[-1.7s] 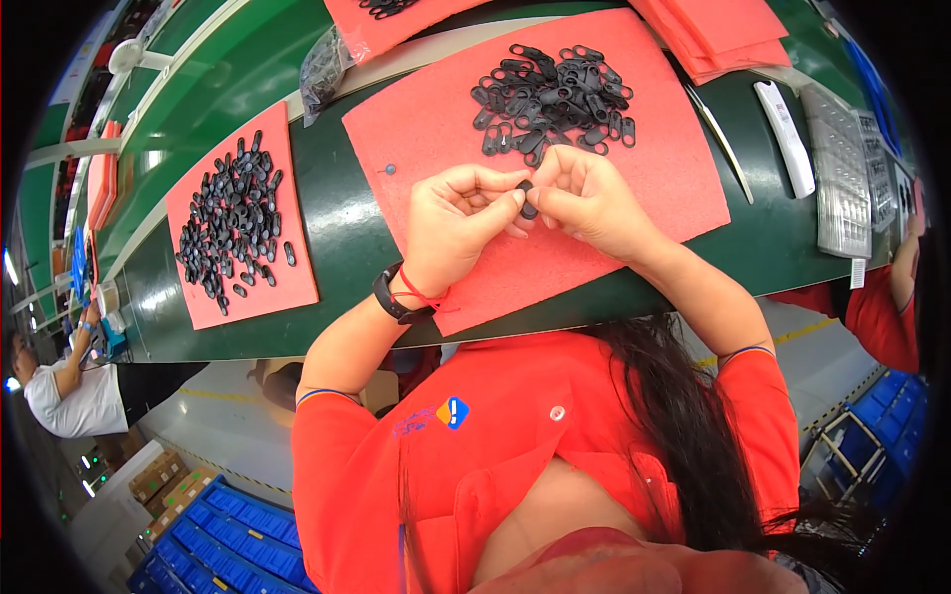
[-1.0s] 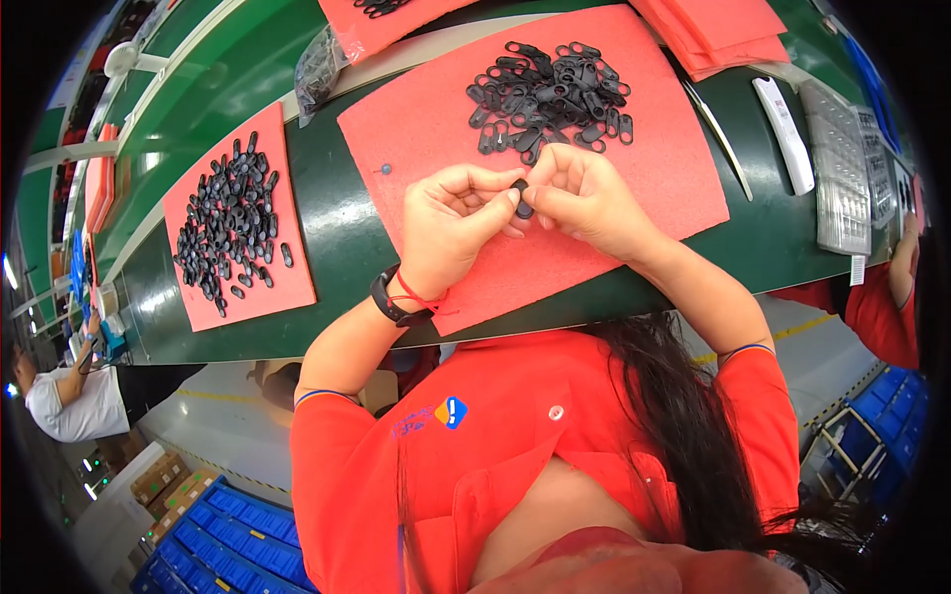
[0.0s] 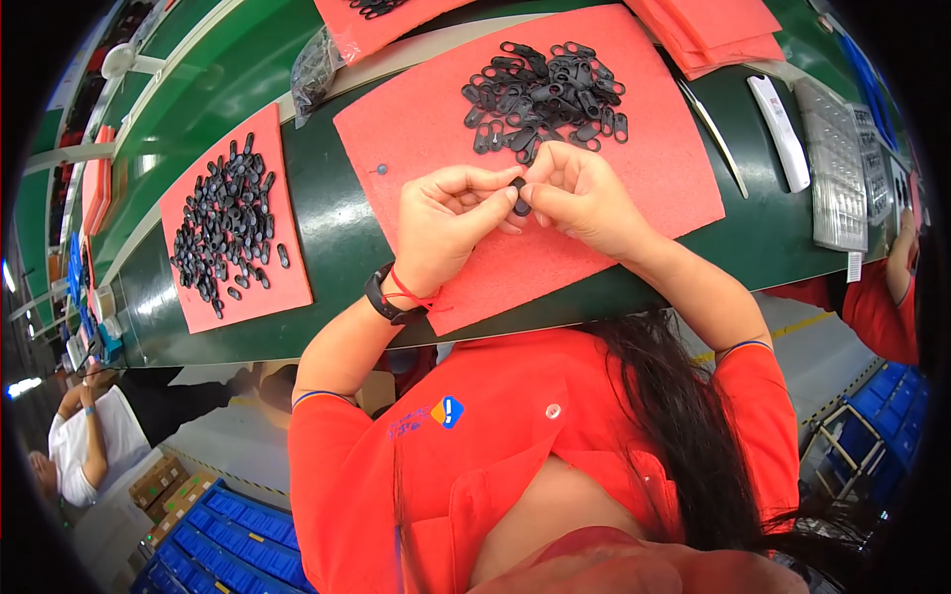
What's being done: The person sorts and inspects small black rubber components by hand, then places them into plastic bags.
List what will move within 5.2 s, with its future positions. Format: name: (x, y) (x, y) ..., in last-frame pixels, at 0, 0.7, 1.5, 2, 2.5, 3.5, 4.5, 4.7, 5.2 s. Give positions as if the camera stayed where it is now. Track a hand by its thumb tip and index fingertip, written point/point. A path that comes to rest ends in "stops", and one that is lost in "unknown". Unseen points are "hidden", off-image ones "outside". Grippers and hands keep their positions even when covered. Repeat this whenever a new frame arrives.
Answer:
black oval rubber component: (520, 198) (521, 201) (507, 179) (506, 171) (508, 174) (505, 175) (510, 187) (513, 190) (511, 197)
left hand: (509, 193)/(519, 173) (509, 196)/(519, 180) (496, 177)/(503, 157) (499, 176)/(501, 153) (498, 179)/(503, 157) (498, 184)/(501, 157) (504, 189)/(506, 170) (504, 189)/(508, 172) (503, 189)/(507, 179)
right hand: (521, 188)/(537, 188) (525, 190)/(538, 190) (522, 188)/(532, 168) (521, 192)/(528, 173) (525, 192)/(536, 181) (528, 181)/(536, 161) (522, 192)/(527, 176) (522, 193)/(527, 180) (522, 196)/(522, 188)

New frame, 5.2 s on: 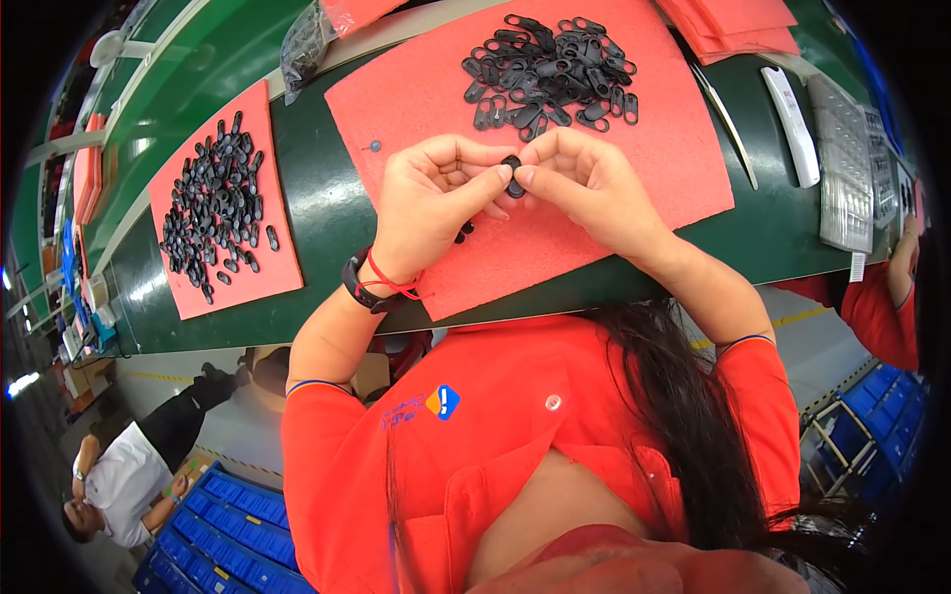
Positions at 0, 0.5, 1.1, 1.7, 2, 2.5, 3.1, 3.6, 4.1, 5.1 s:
right hand: (525, 176)/(524, 168) (527, 177)/(533, 176) (531, 176)/(540, 179) (533, 172)/(538, 171) (532, 176)/(539, 175) (530, 175)/(539, 174) (531, 174)/(541, 178) (532, 176)/(547, 179) (531, 173)/(538, 170) (547, 157)/(551, 150)

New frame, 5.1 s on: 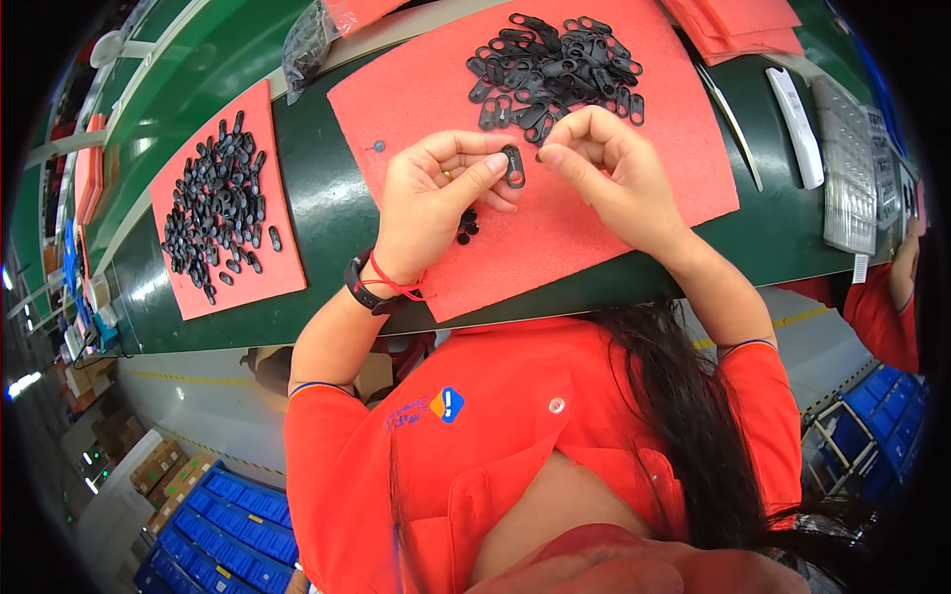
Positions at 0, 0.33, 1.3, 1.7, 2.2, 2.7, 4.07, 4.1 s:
black oval rubber component: (513, 166) (509, 167) (528, 189) (534, 194) (532, 194) (532, 196) (500, 190) (501, 190)
left hand: (501, 159)/(512, 143) (501, 163)/(510, 144) (513, 191)/(521, 165) (521, 194)/(531, 170) (518, 196)/(532, 172) (518, 194)/(532, 173) (493, 195)/(493, 181) (492, 192)/(493, 178)
right hand: (552, 158)/(555, 151) (565, 169)/(565, 160) (542, 186)/(538, 177) (544, 187)/(545, 179) (541, 190)/(547, 185) (545, 190)/(549, 183) (733, 82)/(745, 84) (737, 87)/(749, 89)

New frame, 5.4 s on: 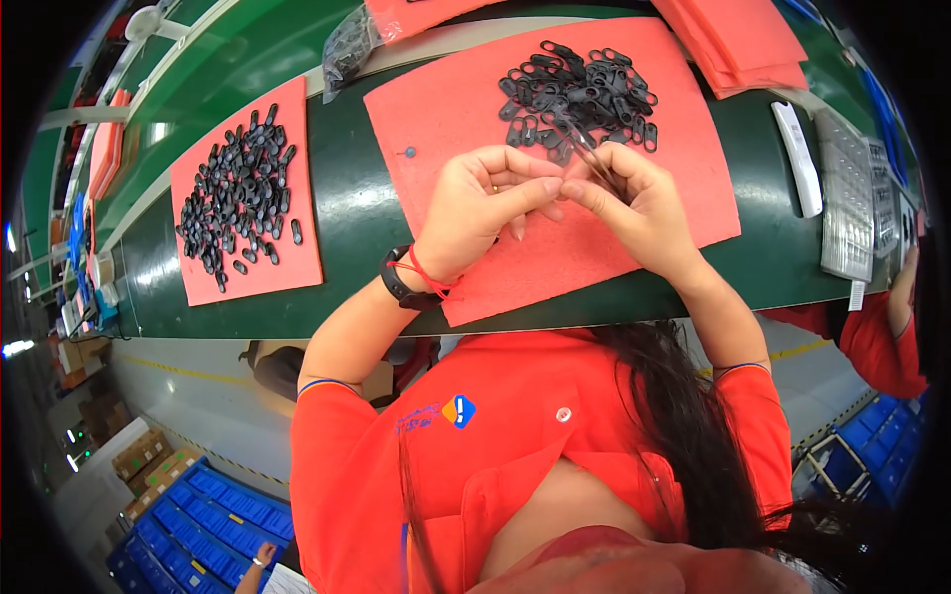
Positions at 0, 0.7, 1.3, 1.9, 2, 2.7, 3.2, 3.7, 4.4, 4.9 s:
metal tweezers: (600, 168) (593, 159) (580, 192) (580, 192) (581, 193) (601, 222) (585, 202) (604, 183) (712, 149) (712, 149)
left hand: (547, 181)/(552, 174) (528, 166)/(534, 149) (515, 156)/(513, 148) (516, 157)/(513, 147) (517, 159)/(514, 149) (512, 166)/(508, 164) (518, 168)/(508, 167) (501, 149)/(492, 141) (544, 181)/(539, 168) (524, 202)/(514, 181)
right hand: (573, 189)/(579, 185) (590, 172)/(572, 145) (571, 188)/(536, 161) (572, 186)/(537, 158) (571, 186)/(535, 159) (571, 191)/(551, 198) (561, 199)/(554, 184) (586, 181)/(574, 180) (582, 189)/(569, 162) (600, 163)/(602, 155)

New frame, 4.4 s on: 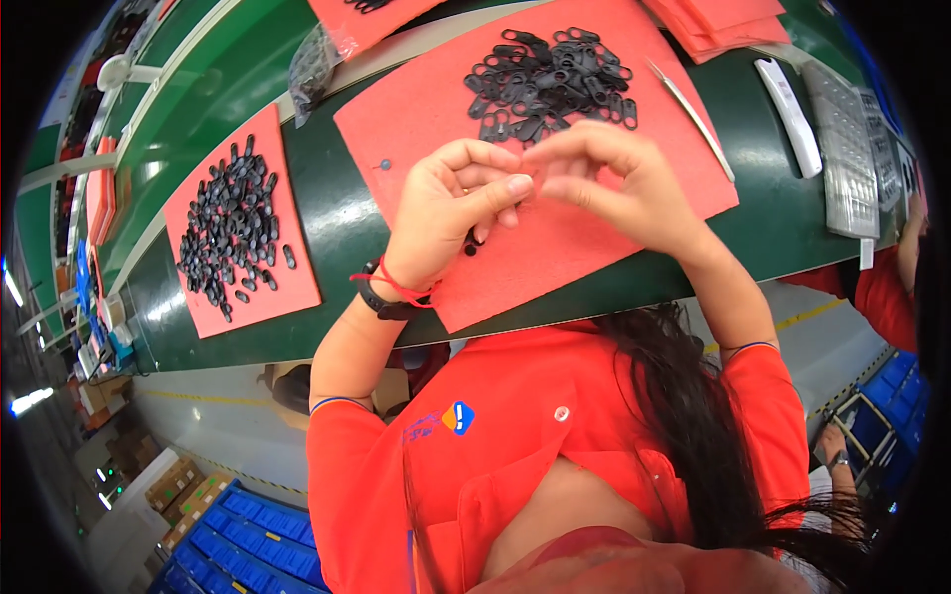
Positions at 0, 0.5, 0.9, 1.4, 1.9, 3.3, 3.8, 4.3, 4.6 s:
black oval rubber component: (506, 203) (507, 202) (508, 176) (517, 169) (523, 172) (532, 196) stops
left hand: (520, 178)/(513, 163) (506, 199)/(492, 180) (510, 179)/(510, 155) (511, 176)/(510, 149) (517, 182)/(519, 154) (521, 193)/(533, 174) (527, 199)/(536, 182) stops
right hand: (560, 180)/(543, 154) (575, 150)/(577, 141) (558, 169)/(537, 153) (547, 177)/(538, 170) (546, 177)/(549, 158) (540, 193)/(546, 189) (545, 196)/(550, 198) stops

